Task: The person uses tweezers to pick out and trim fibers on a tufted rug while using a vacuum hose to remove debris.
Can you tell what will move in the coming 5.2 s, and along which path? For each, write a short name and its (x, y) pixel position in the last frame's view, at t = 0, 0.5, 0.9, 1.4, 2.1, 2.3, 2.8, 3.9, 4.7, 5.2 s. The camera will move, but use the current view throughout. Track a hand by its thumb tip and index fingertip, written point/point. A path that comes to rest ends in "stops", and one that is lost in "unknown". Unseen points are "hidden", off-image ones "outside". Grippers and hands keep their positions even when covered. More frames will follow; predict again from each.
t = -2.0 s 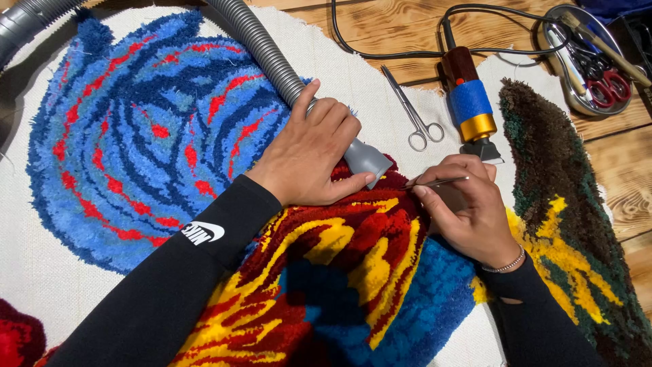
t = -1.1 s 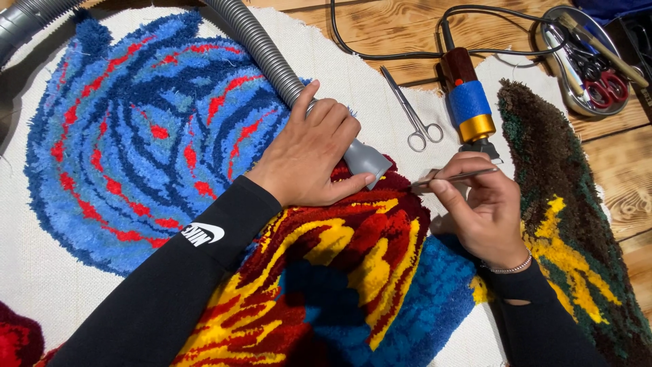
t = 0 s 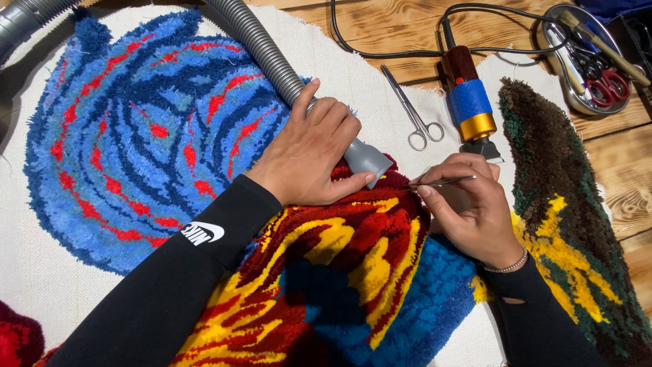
right hand: (421, 192)/(423, 183) (428, 184)/(435, 174) (418, 189)/(423, 184) (416, 191)/(419, 181) (428, 183)/(433, 176) (416, 194)/(421, 183) (422, 187)/(427, 180) (413, 193)/(418, 184) stops

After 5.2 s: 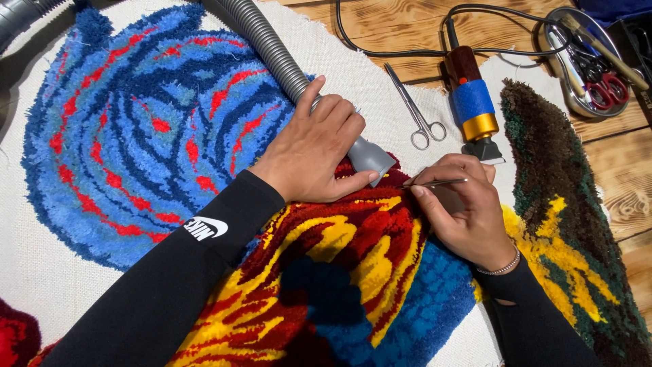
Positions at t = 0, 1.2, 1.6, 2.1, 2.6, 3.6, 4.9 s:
metal tweezers: (435, 183) (438, 182) (454, 175) (441, 180) stops
right hand: (416, 191)/(420, 184) (420, 191)/(423, 183) (436, 180)/(441, 173) (422, 188)/(424, 182) stops

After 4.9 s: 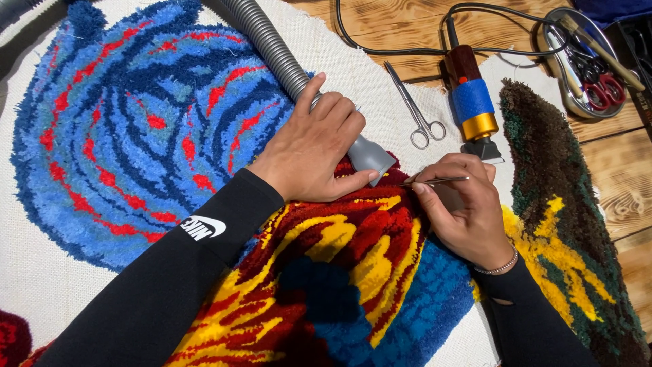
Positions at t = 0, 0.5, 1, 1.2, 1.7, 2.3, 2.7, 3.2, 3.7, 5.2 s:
right hand: (416, 189)/(419, 182) (415, 187)/(417, 181) (413, 188)/(418, 181) (421, 185)/(426, 180) (431, 185)/(435, 175) (426, 188)/(432, 180) (412, 193)/(417, 183) stops

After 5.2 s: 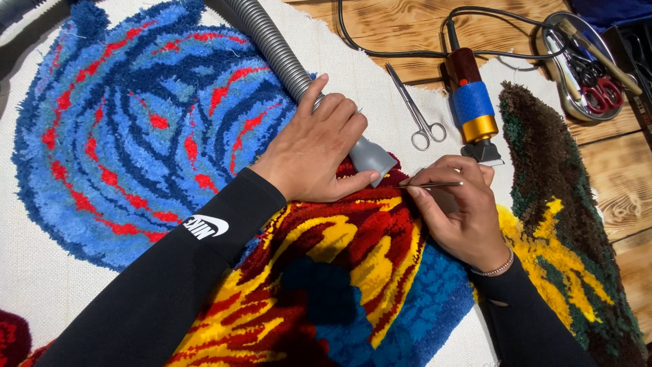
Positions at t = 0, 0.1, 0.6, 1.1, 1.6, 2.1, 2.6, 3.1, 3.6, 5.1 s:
metal tweezers: (431, 185) (433, 185) (432, 184) (481, 163) (486, 157) (488, 160) (476, 159) (448, 166) (448, 163) (421, 177)
gray ribbed vacuum hose: (276, 52) (276, 52) (277, 52) (279, 50) (274, 41) (288, 36) (283, 24) (286, 20) (283, 24) (286, 30)
left hand: (377, 177)/(353, 129) (377, 177)/(353, 129) (377, 176)/(352, 130) (378, 176)/(353, 131) (378, 168)/(346, 134) (403, 176)/(373, 139) (357, 148)/(359, 121) (384, 155)/(368, 101) (359, 165)/(355, 124) (382, 175)/(300, 92)
right hand: (412, 191)/(417, 183) (415, 190)/(418, 182) (413, 191)/(418, 182) (462, 166)/(472, 156) (468, 158)/(480, 149) (469, 161)/(482, 150) (456, 163)/(466, 148) (432, 173)/(433, 158) (432, 171)/(433, 157) (408, 185)/(410, 175)

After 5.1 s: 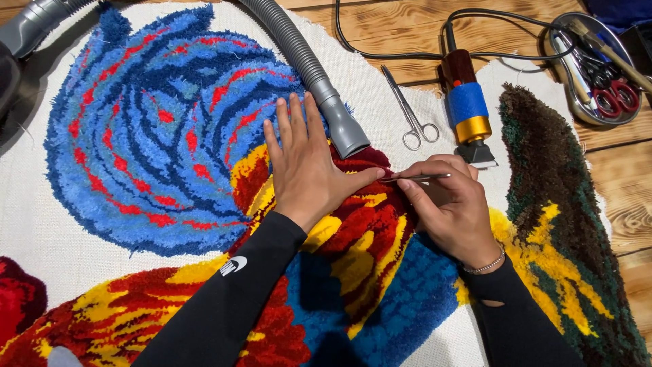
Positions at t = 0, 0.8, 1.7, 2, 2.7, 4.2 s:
metal tweezers: (416, 177) (446, 168) (399, 176) (353, 191) stops
left hand: (380, 175)/(304, 96) (370, 138)/(369, 90) (336, 154)/(342, 106) (330, 160)/(337, 105) stops
right hand: (403, 185)/(405, 175) (431, 174)/(437, 162) (385, 186)/(383, 173) (341, 204)/(341, 189) stops

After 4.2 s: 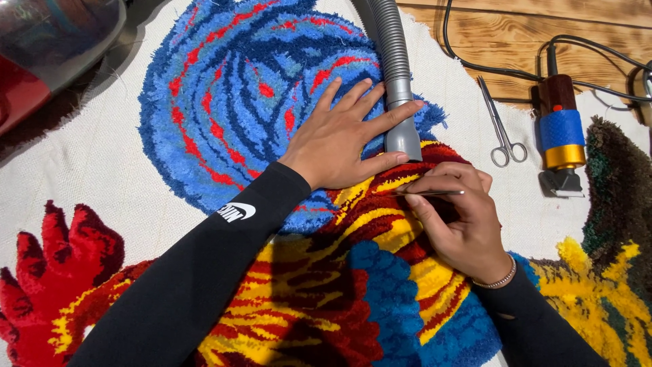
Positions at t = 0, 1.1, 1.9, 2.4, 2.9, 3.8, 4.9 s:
metal tweezers: (429, 193) (436, 188) (449, 183) (427, 191) (426, 192) (431, 187) (427, 194)
left hand: (408, 160)/(424, 102) (409, 159)/(424, 101) (408, 159)/(424, 101) (409, 160)/(423, 102) (408, 159)/(423, 102) (408, 159)/(423, 101) (406, 176)/(423, 101)
right hand: (410, 200)/(413, 189) (416, 196)/(418, 186) (429, 189)/(432, 177) (411, 200)/(411, 189) (409, 200)/(411, 189) (412, 196)/(415, 183) (409, 202)/(410, 191)

